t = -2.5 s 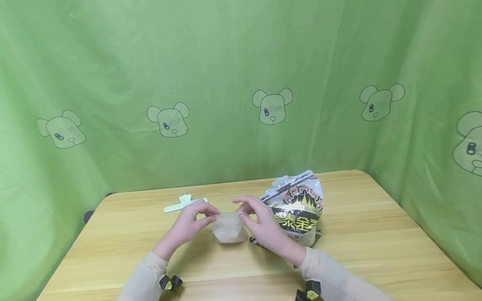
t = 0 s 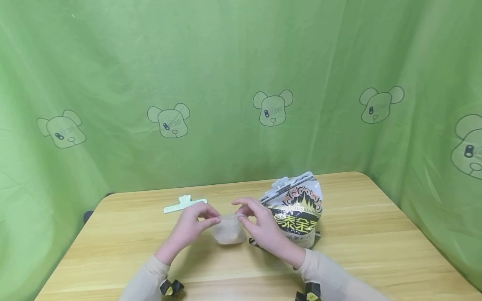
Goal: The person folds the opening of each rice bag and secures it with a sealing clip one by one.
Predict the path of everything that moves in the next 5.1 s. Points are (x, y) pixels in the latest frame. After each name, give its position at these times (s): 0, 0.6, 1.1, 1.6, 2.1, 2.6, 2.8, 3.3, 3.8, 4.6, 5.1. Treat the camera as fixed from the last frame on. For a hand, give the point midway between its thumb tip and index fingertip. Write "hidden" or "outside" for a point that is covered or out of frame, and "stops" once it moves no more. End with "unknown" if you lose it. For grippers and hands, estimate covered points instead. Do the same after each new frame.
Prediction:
left hand: (232, 217) (229, 218) (225, 218) (206, 204) (197, 198) (192, 194) (192, 192) (194, 189) (193, 189) (195, 199) (195, 200)

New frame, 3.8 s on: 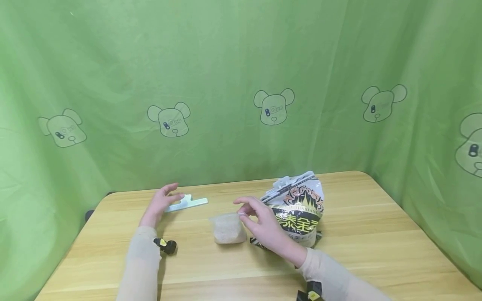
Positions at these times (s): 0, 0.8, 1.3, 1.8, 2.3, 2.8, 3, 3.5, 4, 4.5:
teal sealing clip: (187, 202) (187, 202) (187, 202) (187, 203) (187, 204) (188, 204) (188, 202) (187, 194) (190, 187) (198, 186)
left hand: (194, 189) (196, 198) (195, 200) (195, 199) (197, 197) (199, 197) (199, 197) (198, 189) (200, 182) (208, 182)

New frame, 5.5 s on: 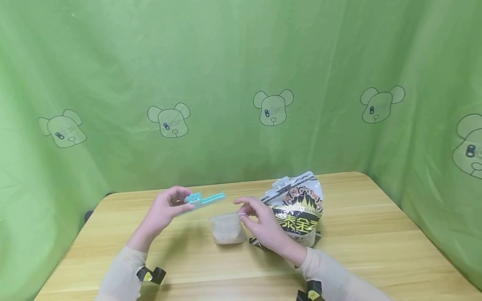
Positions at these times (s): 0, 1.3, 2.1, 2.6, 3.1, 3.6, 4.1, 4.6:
teal sealing clip: (198, 201) (201, 216) (209, 217) (211, 217) (209, 216) (209, 216) (210, 217) (213, 217)
left hand: (206, 200) (205, 214) (214, 218) (215, 218) stops

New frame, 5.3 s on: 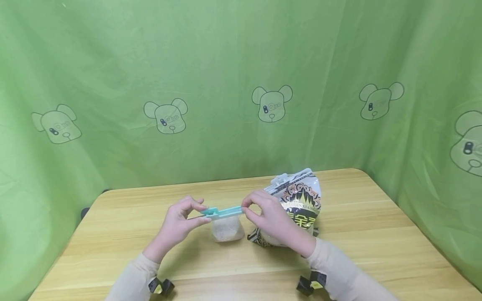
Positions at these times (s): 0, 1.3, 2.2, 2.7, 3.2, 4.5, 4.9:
teal sealing clip: (213, 214) (216, 214) (216, 214) (217, 214) (217, 214) (229, 210) (229, 210)
left hand: (220, 214) (222, 215) (223, 214) (223, 215) (224, 214) (236, 211) (236, 209)
right hand: (254, 207) (261, 205) (264, 224) (254, 238) (251, 242) unknown

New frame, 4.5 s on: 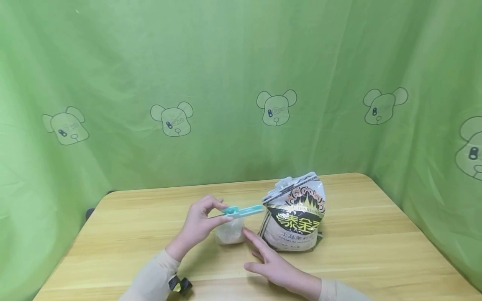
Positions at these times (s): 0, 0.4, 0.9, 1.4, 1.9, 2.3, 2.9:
left hand: (241, 213) (241, 211) (238, 207) (225, 201) (215, 195) (205, 192) (191, 185)

